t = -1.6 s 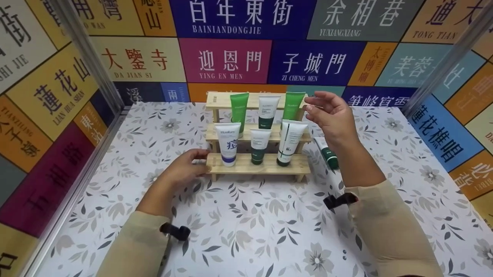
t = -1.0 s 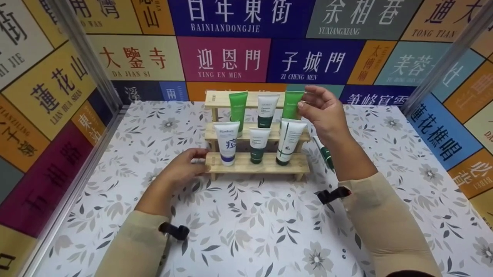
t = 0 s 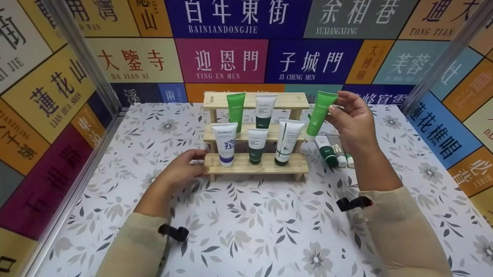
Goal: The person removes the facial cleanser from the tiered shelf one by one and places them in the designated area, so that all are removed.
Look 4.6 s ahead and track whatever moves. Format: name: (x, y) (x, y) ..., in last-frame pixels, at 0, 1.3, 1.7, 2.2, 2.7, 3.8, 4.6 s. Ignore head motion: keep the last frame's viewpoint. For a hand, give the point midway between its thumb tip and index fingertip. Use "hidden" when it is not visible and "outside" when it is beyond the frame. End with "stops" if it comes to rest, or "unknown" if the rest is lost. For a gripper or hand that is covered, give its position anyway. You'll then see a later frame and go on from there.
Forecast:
bright green tube with white cap: (320, 115) (372, 141) (371, 144) (367, 148) (357, 151) stops
right hand: (337, 97) (388, 122) (387, 128) (380, 130) (374, 133) (372, 135) (373, 126)

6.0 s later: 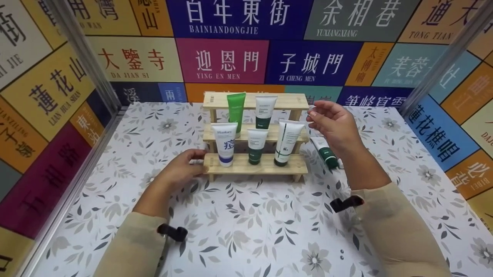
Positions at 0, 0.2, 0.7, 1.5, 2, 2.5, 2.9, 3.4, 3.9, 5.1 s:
short white and dark green tube: (264, 112) (264, 112) (264, 112) (266, 112) (286, 110) (315, 115) (342, 125) (374, 138) (376, 145) (372, 153)
right hand: (316, 106) (308, 101) (295, 91) (279, 95) (302, 92) (333, 95) (360, 106) (390, 116) (386, 123) (383, 137)

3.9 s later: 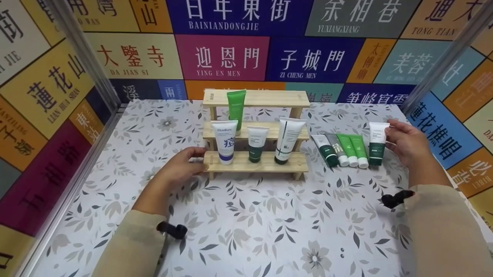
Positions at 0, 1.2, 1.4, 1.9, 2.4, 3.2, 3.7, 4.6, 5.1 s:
right hand: (388, 120) (385, 134) (385, 135) (389, 132) (383, 125) (350, 104) (319, 99) (262, 83) (245, 92)

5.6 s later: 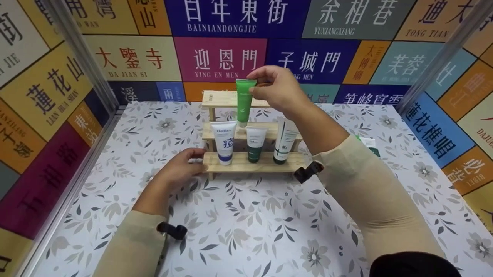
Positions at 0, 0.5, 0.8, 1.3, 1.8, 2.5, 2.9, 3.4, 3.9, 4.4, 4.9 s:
bright green tube with white cap: (244, 102) (277, 94) (297, 94) (325, 107) (337, 131) (340, 148) (336, 157) (332, 165) (332, 176) (332, 181) (331, 184)
right hand: (254, 84) (290, 73) (314, 75) (347, 87) (358, 110) (356, 127) (350, 135) (343, 141) (338, 151) (338, 156) (338, 158)

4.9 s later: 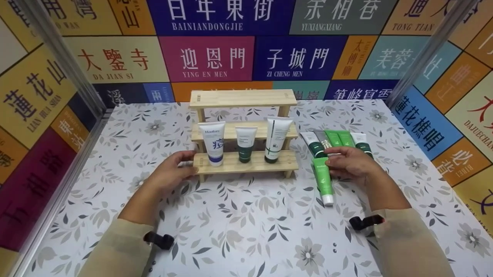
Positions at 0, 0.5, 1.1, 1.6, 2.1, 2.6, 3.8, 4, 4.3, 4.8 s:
tall white tube with dark green cap: (276, 139) (276, 139) (276, 139) (276, 139) (276, 139) (276, 139) (277, 140) (279, 140) (288, 139) (307, 144)
right hand: (329, 154) (328, 155) (332, 153) (327, 149) (307, 145) (291, 147) (286, 136) (289, 135) (298, 132) (316, 137)

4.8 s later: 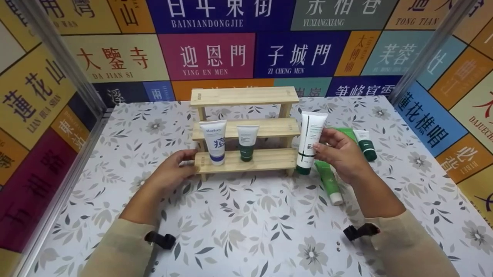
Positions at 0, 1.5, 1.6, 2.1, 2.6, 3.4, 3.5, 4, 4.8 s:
tall white tube with dark green cap: (310, 142) (355, 174) (354, 177) (349, 183) (348, 185) (349, 185) (349, 185) (349, 181) (349, 181)
right hand: (318, 135) (365, 164) (363, 166) (358, 173) (357, 174) (357, 173) (358, 171) (356, 162) (308, 158)

